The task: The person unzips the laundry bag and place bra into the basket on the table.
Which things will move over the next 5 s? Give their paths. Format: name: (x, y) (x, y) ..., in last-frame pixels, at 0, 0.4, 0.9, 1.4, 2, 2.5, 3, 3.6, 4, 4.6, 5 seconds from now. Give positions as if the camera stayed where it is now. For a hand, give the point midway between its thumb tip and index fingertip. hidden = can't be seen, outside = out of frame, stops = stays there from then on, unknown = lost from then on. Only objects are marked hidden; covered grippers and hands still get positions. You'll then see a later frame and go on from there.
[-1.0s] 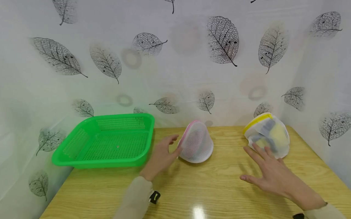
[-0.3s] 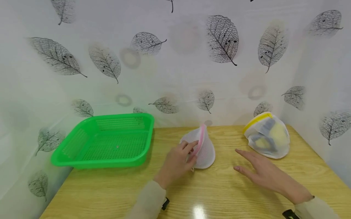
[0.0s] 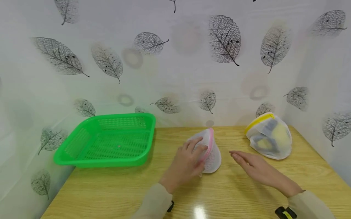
white mesh laundry bag with pink zipper: (205, 151) (208, 154) (208, 156) (209, 158) (209, 157) (208, 157) (208, 158) (208, 158) (208, 158) (209, 159) (206, 154)
left hand: (205, 155) (215, 164) (217, 163) (214, 162) (217, 161) (216, 159) (217, 160) (217, 161) (217, 161) stops
right hand: (232, 154) (227, 150) (222, 153) (222, 154) (221, 151) (223, 162) (220, 169) (224, 171) (226, 171) (228, 166) (225, 170)

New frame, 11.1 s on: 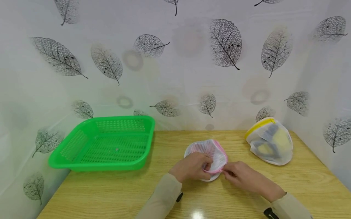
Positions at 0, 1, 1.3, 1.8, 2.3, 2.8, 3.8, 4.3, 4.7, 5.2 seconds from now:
left hand: (206, 173) (206, 172) (213, 171) (216, 172) (216, 173) (213, 173) (212, 173) (211, 173) (210, 173) (208, 174)
right hand: (224, 176) (228, 174) (226, 176) (224, 177) (224, 177) (227, 177) (228, 176) (230, 176) stops

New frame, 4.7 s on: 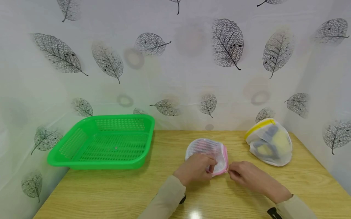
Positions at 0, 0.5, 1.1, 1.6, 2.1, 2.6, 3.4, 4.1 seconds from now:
right hand: (231, 175) (231, 174) (230, 173) (221, 177) (218, 176) (220, 174) (222, 170) (223, 165)

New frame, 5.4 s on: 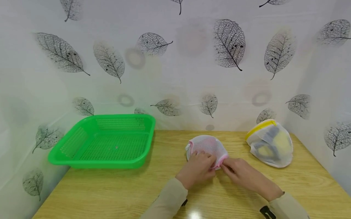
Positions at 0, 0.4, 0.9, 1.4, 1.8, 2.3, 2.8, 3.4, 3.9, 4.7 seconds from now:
left hand: (212, 169) (211, 170) (211, 171) (210, 170) (209, 167) (209, 168) (209, 167) (208, 164) (204, 160) (203, 159)
right hand: (222, 170) (222, 169) (225, 167) (227, 164) (229, 163) (230, 163) (232, 163) stops

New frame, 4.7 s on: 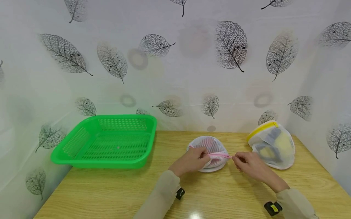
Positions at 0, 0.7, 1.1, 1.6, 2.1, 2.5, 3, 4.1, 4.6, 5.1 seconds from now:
left hand: (204, 160) (204, 158) (204, 158) (203, 157) (212, 166) (209, 168) (209, 166) (182, 159) (181, 161) (199, 159)
right hand: (235, 162) (235, 163) (233, 164) (231, 165) (229, 156) (224, 155) (223, 158) (237, 155) (233, 154) (216, 149)

